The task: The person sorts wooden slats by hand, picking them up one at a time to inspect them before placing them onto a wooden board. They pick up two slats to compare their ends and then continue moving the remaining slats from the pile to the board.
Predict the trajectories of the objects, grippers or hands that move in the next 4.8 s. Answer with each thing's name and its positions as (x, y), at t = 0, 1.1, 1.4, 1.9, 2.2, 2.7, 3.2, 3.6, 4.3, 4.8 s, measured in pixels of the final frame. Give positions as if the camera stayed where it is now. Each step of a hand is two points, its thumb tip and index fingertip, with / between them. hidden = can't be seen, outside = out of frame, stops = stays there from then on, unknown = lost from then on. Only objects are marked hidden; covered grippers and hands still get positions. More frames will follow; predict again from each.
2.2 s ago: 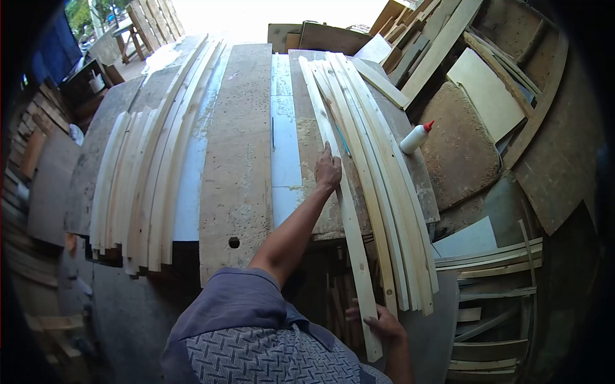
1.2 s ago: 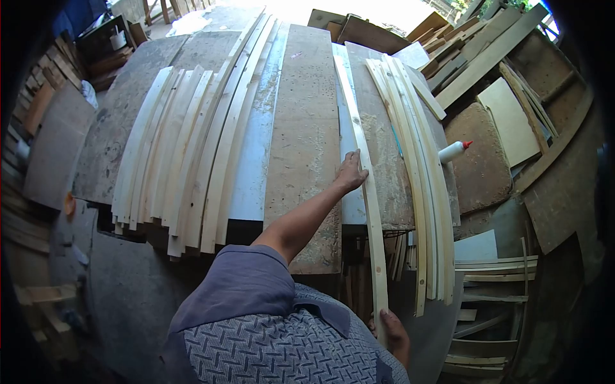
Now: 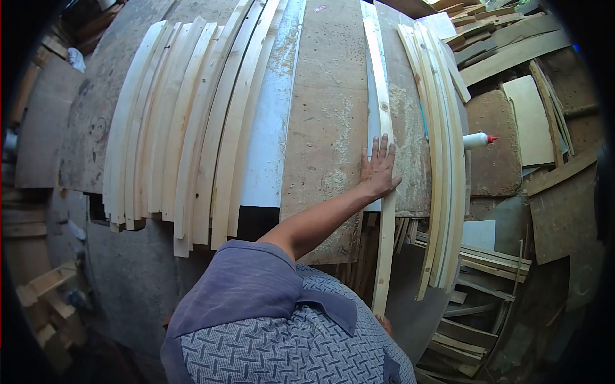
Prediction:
long grooved wooden slat: (388, 163) (385, 164) (385, 164) (383, 163) (381, 159) (379, 161) (378, 162) (376, 162) stops
left hand: (398, 178)/(391, 142) (394, 179)/(387, 143) (394, 179)/(387, 143) (392, 177)/(390, 141) (391, 162)/(387, 126) (387, 162)/(384, 127) (386, 162)/(382, 129) (386, 162)/(381, 128) stops
right hand: (378, 314)/(369, 316) (369, 311)/(364, 316) (369, 312)/(366, 319) (365, 310)/(366, 314) (364, 310)/(367, 314) (359, 309)/(364, 311) (357, 307)/(362, 305) (356, 306)/(361, 303) (354, 304)/(359, 300) (351, 303)/(355, 298)

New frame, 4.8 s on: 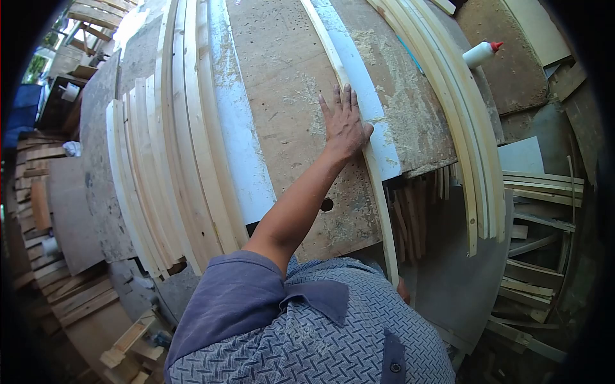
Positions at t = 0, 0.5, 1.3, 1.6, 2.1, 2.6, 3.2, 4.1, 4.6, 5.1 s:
long grooved wooden slat: (360, 130) (361, 130) (363, 130) (360, 124) (353, 103) (347, 85) (345, 75) (340, 66) (337, 54) (329, 30)
right hand: (388, 283)/(394, 276) (389, 283)/(396, 275) (384, 226)/(389, 213) (383, 217)/(388, 204) (379, 199)/(384, 187) (373, 174)/(378, 163) (364, 142)/(368, 133) (359, 113)/(362, 107) (371, 171)/(377, 158) (364, 144)/(368, 132)

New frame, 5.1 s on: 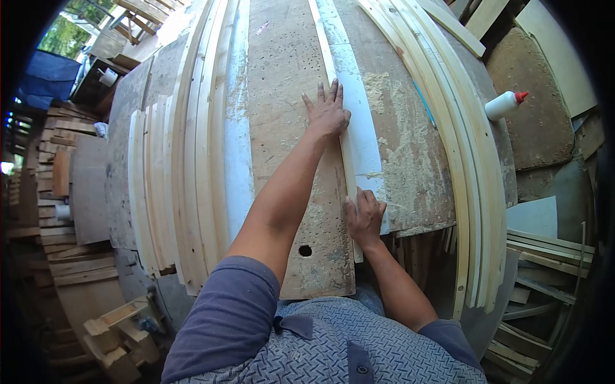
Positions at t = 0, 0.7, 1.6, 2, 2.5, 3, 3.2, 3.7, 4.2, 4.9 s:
long grooved wooden slat: (332, 77) (331, 73) (327, 64) (323, 48) (312, 27) (308, 18) (309, 18) (307, 8) (309, 2) (364, 29)
left hand: (345, 112)/(338, 84) (319, 132)/(304, 112) stops
right hand: (349, 201)/(357, 189) (344, 163)/(352, 155) (337, 123)/(345, 118) (334, 107)/(341, 104) (329, 86)/(335, 87) (325, 67)/(332, 71) (323, 61)/(331, 65) (319, 43)/(327, 46) (321, 31)/(332, 33) (412, 99)/(405, 117)

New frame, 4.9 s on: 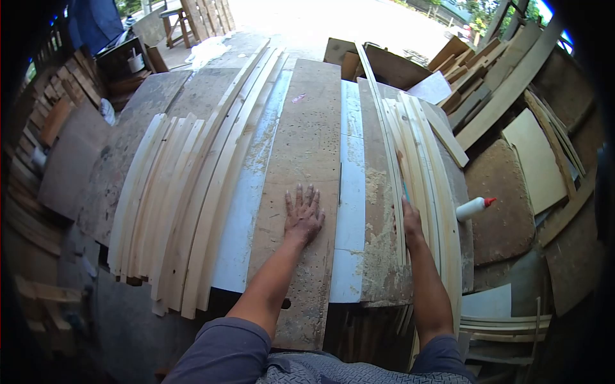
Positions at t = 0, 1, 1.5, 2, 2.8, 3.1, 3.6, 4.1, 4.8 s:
long grooved wooden slat: (386, 134) (357, 209) (315, 256) (305, 294) (282, 302) (287, 251) (260, 219) (263, 209) (260, 217)
left hand: (322, 210)/(316, 189) (313, 271)/(322, 252) (320, 329)/(326, 305) (324, 363)/(314, 342) (290, 339)/(292, 318) (206, 302)/(200, 292) (148, 249)/(147, 237) (163, 258)/(158, 241) (149, 240)/(143, 225)
right hand: (405, 197)/(396, 210) outside outside outside outside (313, 383)/(317, 383) (261, 348)/(264, 354) (259, 330)/(266, 333) (255, 327)/(266, 328)

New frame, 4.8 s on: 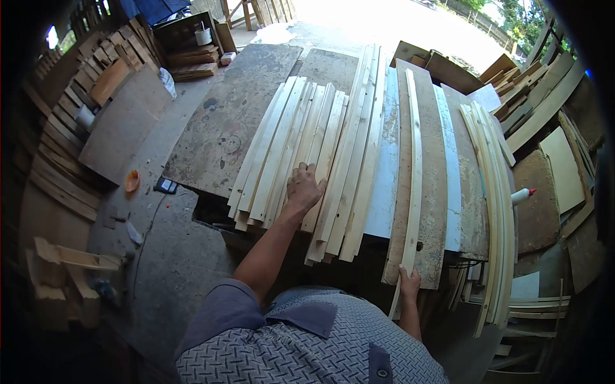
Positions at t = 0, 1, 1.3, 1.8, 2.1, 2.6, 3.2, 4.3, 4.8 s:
long grooved wooden slat: (416, 173) (418, 174) (418, 176) (419, 178) (419, 179) (421, 180) (422, 181) (444, 198) (511, 204)
long grooved wooden slat: (345, 144) (348, 145) (348, 143) (341, 145) (341, 150) (348, 154) (349, 154) (359, 161) (362, 158)
left hand: (324, 181)/(313, 168) (340, 183)/(336, 178) (337, 181)/(345, 186) (344, 193)/(337, 190) (340, 207)/(332, 200) (340, 214)/(334, 208) (339, 216)/(332, 220) (352, 236)/(332, 229) (364, 202)/(346, 191)
right hand: (401, 266)/(404, 268) (401, 266)/(405, 269) (402, 266)/(405, 269) (402, 266)/(405, 269) (402, 266)/(405, 268) (411, 272)/(408, 266) (407, 274)/(415, 263) (448, 277)/(448, 255) (529, 280)/(539, 266)

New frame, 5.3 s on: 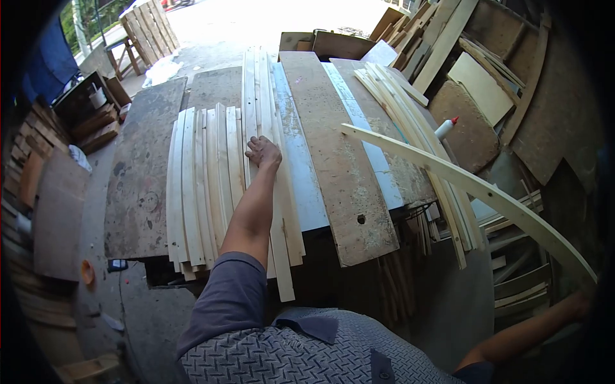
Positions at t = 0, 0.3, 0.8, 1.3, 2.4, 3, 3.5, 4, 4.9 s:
long grooved wooden slat: (480, 187) (520, 258) (508, 306) (445, 302) (392, 359) (412, 334) (435, 348) (409, 368) outside
long grooved wooden slat: (266, 154) (262, 151) (285, 197) (353, 314) outside outside outside outside outside
left hand: (272, 146)/(262, 141) (269, 143)/(256, 139) (304, 189)/(271, 176) (365, 321)/(344, 318) outside unknown

